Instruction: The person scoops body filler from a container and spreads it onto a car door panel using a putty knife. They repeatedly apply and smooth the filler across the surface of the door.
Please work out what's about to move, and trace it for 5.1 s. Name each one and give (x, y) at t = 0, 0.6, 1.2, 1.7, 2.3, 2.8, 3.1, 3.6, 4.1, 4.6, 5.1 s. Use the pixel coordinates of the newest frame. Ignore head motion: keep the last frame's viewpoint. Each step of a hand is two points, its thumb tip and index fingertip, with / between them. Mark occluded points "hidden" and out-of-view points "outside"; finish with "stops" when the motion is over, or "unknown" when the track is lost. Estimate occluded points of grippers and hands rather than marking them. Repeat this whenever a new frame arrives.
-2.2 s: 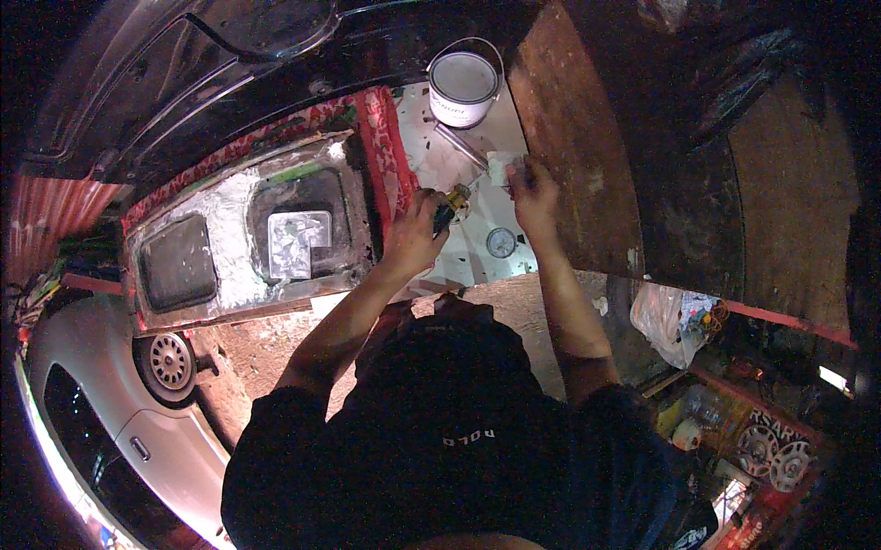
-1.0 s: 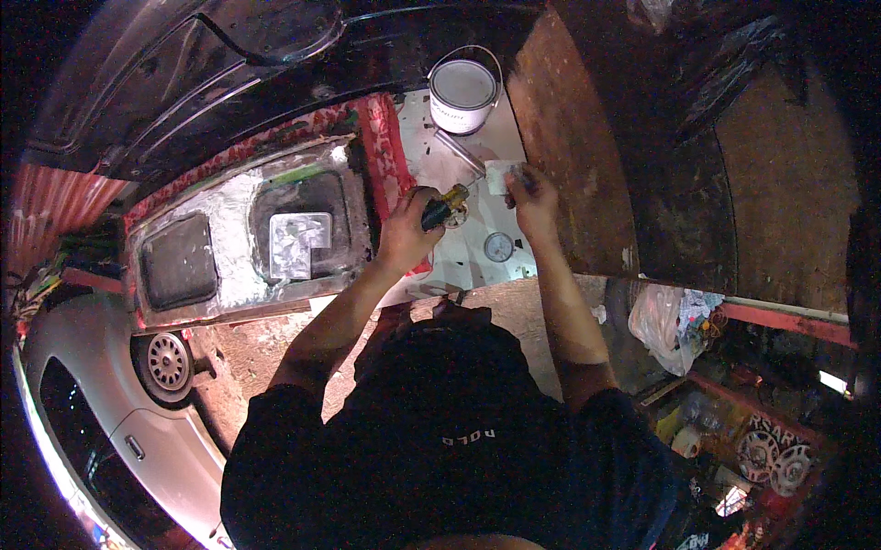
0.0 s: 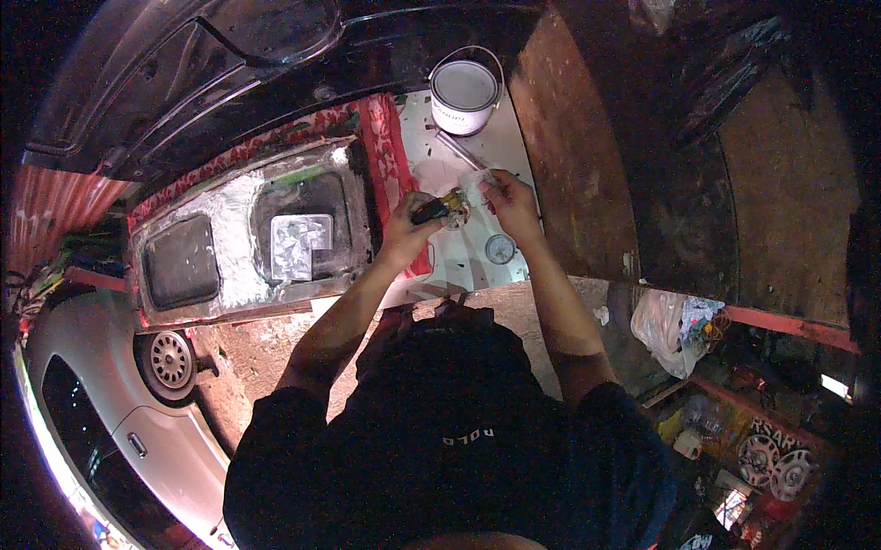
black and yellow screwdriver: (438, 208) (410, 213) (418, 213) hidden hidden (417, 212) stops
small white filler spreader: (474, 187) (491, 208) (488, 220) (478, 219) (474, 196) (387, 190) (358, 198) (357, 205) (362, 211) (369, 215) (346, 221)
small red filler can: (456, 217) (456, 217) (456, 217) (451, 215) (434, 202) (349, 208) (320, 217) (309, 222) (330, 221) (335, 231) (311, 238)
left hand: (442, 223)/(433, 204) (407, 217)/(410, 211) (418, 216)/(412, 211) (440, 244)/(434, 207) (440, 231)/(430, 185) (370, 234)/(367, 182) (333, 234)/(340, 184) (317, 214)/(336, 185) (334, 201)/(353, 190) (341, 205)/(358, 207) (314, 217)/(331, 217)
right hand: (481, 186)/(485, 178) (495, 210)/(500, 205) (495, 220)/(496, 218) (485, 217)/(480, 218) (482, 195)/(482, 192) (397, 188)/(395, 178) (362, 197)/(361, 185) (357, 211)/(355, 199) (359, 215)/(355, 203) (371, 215)/(366, 210) (350, 221)/(348, 221)

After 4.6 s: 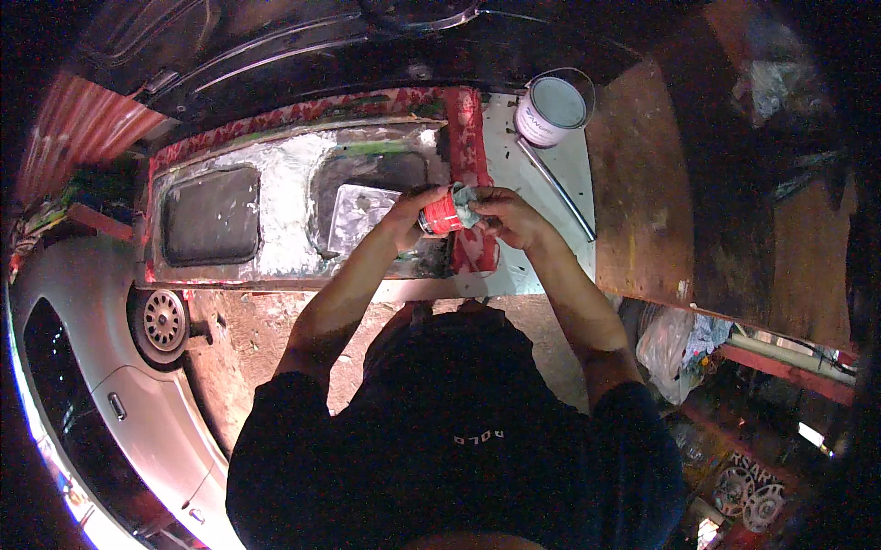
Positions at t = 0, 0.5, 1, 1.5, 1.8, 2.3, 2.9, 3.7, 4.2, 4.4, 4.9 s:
small white filler spreader: (467, 203) (429, 204) (374, 203) (365, 201) (378, 189) (373, 201) (366, 191) (332, 210) (340, 206) (342, 206) (355, 209)
small red filler can: (445, 212) (409, 214) (352, 213) (336, 217) (311, 218) (303, 226) (311, 226) (333, 217) (338, 211) (339, 210) (350, 214)
left hand: (441, 187)/(450, 193) (401, 193)/(413, 197) (348, 202)/(361, 200) (333, 202)/(348, 202) (305, 208)/(322, 202) (293, 219)/(316, 209) (300, 219)/(324, 210) (322, 193)/(345, 189) (322, 189)/(342, 184) (321, 192)/(336, 184) (323, 191)/(345, 188)
right hand: (471, 204)/(462, 198) (439, 206)/(435, 205) (383, 199)/(383, 200) (377, 198)/(374, 198) (389, 186)/(387, 182) (384, 193)/(379, 182) (379, 196)/(383, 184) (347, 214)/(341, 201) (352, 218)/(346, 213) (351, 215)/(344, 211) (367, 212)/(364, 206)

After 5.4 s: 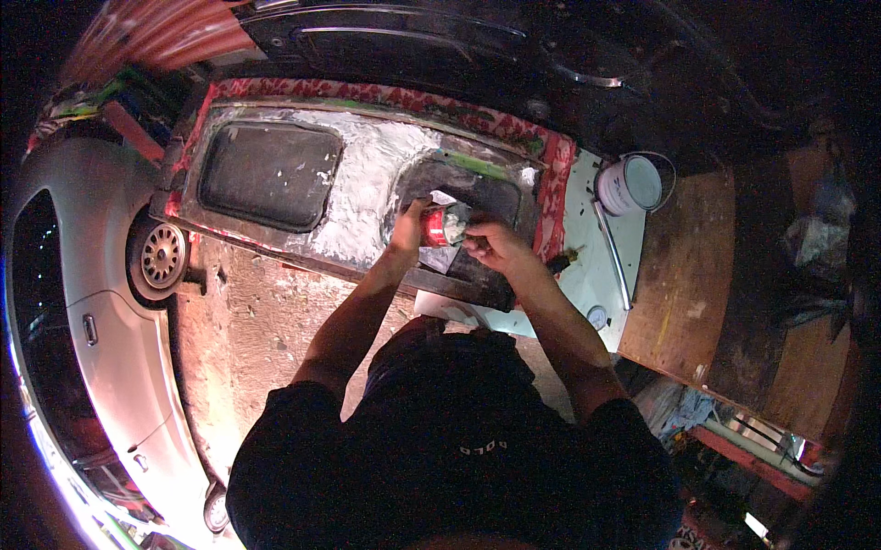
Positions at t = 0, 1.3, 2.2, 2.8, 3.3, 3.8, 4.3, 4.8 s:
small red filler can: (440, 225) (401, 224) (491, 252) (544, 286) (558, 291) (599, 287) (611, 289) (601, 289)
small round metal lid: (596, 318) (596, 318) (596, 318) (592, 315) (611, 302) (628, 301) (629, 293) (621, 294)
left hand: (421, 197)/(440, 205) (378, 211)/(401, 207) (473, 227)/(495, 229) (528, 261)/(547, 268) (544, 267)/(559, 271) (593, 262)/(596, 264) (595, 260)/(595, 261) (587, 264)/(589, 268)
right hand: (464, 230)/(460, 225) (461, 232)/(458, 211) (553, 282)/(563, 266) (575, 325)/(595, 306) (594, 311)/(610, 289) (607, 314)/(623, 286) (609, 308)/(620, 284) (602, 308)/(613, 282)

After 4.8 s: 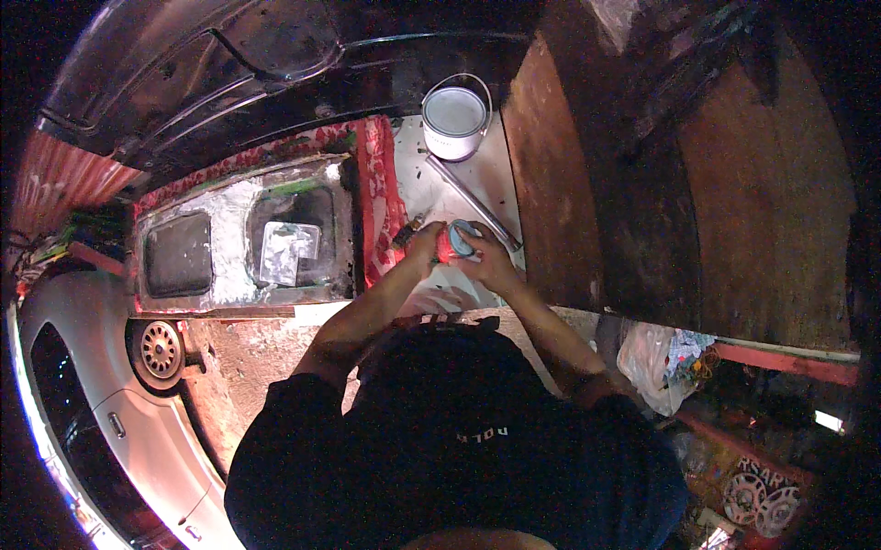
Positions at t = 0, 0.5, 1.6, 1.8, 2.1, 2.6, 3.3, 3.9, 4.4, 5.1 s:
small white filler spreader: (307, 235) (307, 235) (307, 235) (307, 235) (307, 235) (307, 235) (307, 235) (304, 236) (285, 229) (220, 224)
small red filler can: (453, 242) (474, 251) (464, 253) (473, 249) stops
small round metal lid: (461, 238) (479, 248) stops
clear plastic mixing tray: (288, 252) (288, 252) (288, 252) (288, 252) (288, 252) (288, 252) (301, 246) (299, 250) (276, 252) (214, 256)
left hand: (444, 222)/(454, 226) (437, 233)/(445, 237) (445, 241)/(451, 245) (422, 247)/(423, 246) (365, 255)/(371, 250) (271, 260)/(273, 255) (294, 247)/(293, 239) (297, 242)/(299, 231) (272, 248)/(288, 234) (212, 258)/(225, 226)
right hand: (455, 261)/(459, 229) (468, 261)/(479, 234) (460, 266)/(470, 233) (464, 259)/(478, 228) (456, 251)/(470, 232) (347, 245)/(353, 227) (309, 248)/(331, 231) (308, 244)/(314, 226) (287, 228)/(296, 220) (228, 229)/(230, 218)

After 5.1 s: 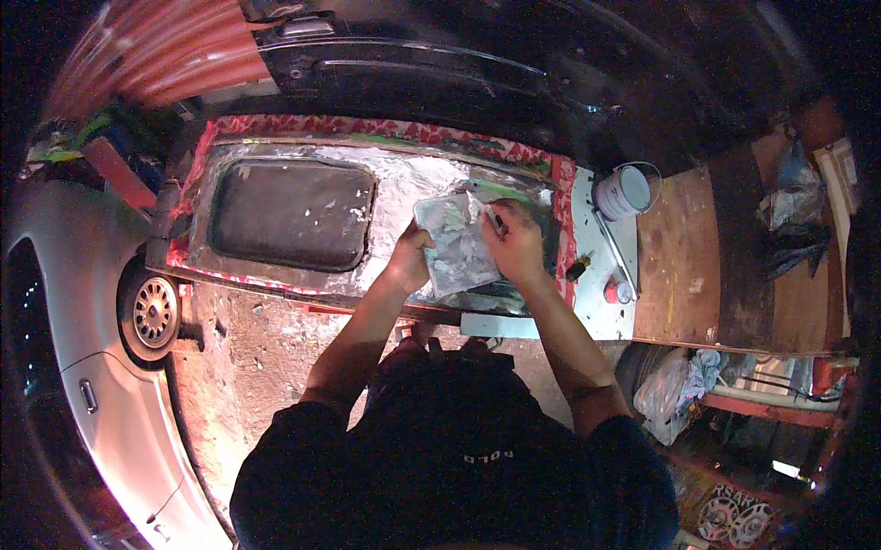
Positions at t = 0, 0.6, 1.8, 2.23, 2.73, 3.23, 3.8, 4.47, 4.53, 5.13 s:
small white filler spreader: (478, 209) (473, 197) (503, 205) (512, 203) (518, 208) (508, 223) (504, 212) (510, 222) (511, 222) (562, 197)
clear plastic mixing tray: (457, 243) (445, 242) (472, 220) (481, 212) (478, 230) (480, 214) (476, 196) stops
left hand: (433, 243)/(448, 209) (416, 237)/(442, 207) (419, 192)/(461, 187) (396, 194)/(449, 189) (434, 203)/(465, 199) (443, 211)/(471, 203) (435, 205)/(460, 181) (443, 206)/(462, 178) stops
right hand: (485, 219)/(490, 207) (481, 206)/(487, 196) (508, 217)/(516, 210) (518, 216)/(525, 208) (520, 222)/(528, 212) (516, 240)/(519, 229) (512, 243)/(505, 220) (518, 255)/(512, 234) (518, 256)/(513, 235) (564, 212)/(572, 193)

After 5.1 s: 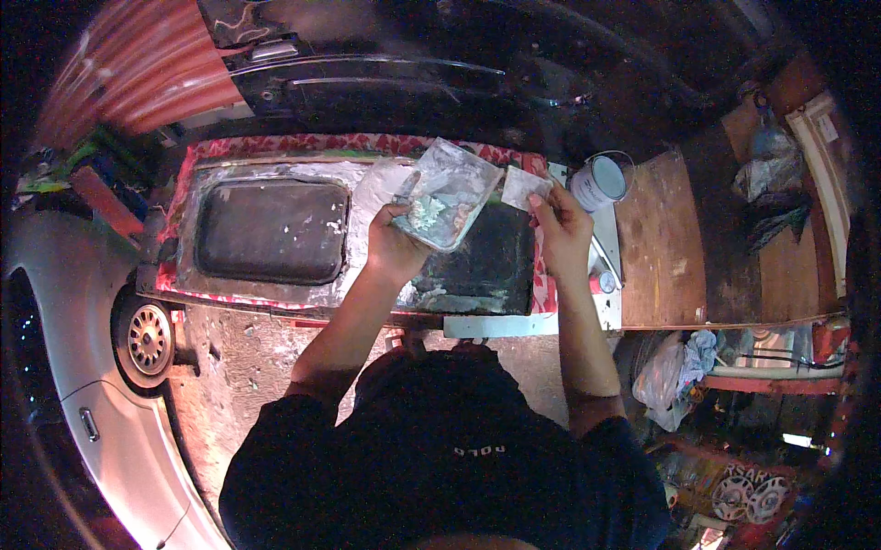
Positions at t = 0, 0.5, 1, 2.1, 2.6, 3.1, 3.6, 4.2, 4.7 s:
small white filler spreader: (524, 190) (491, 217) (479, 221) (478, 213) (490, 206) (482, 210) (473, 215) (466, 224) (466, 245)
clear plastic mixing tray: (439, 194) (438, 200) (440, 203) (437, 204) (438, 204) (438, 200) (431, 198) (427, 202) (353, 240)
left hand: (404, 206)/(424, 176) (403, 208)/(424, 183) (410, 211)/(429, 190) (396, 204)/(426, 190) (399, 205)/(431, 193) (398, 210)/(429, 194) (406, 216)/(426, 197) (398, 218)/(421, 199) (314, 251)/(340, 232)
right hand: (528, 203)/(535, 185) (501, 218)/(501, 192) (493, 223)/(481, 199) (486, 212)/(487, 193) (499, 205)/(504, 187) (487, 209)/(490, 187) (483, 214)/(491, 198) (472, 222)/(479, 206) (472, 248)/(475, 237)

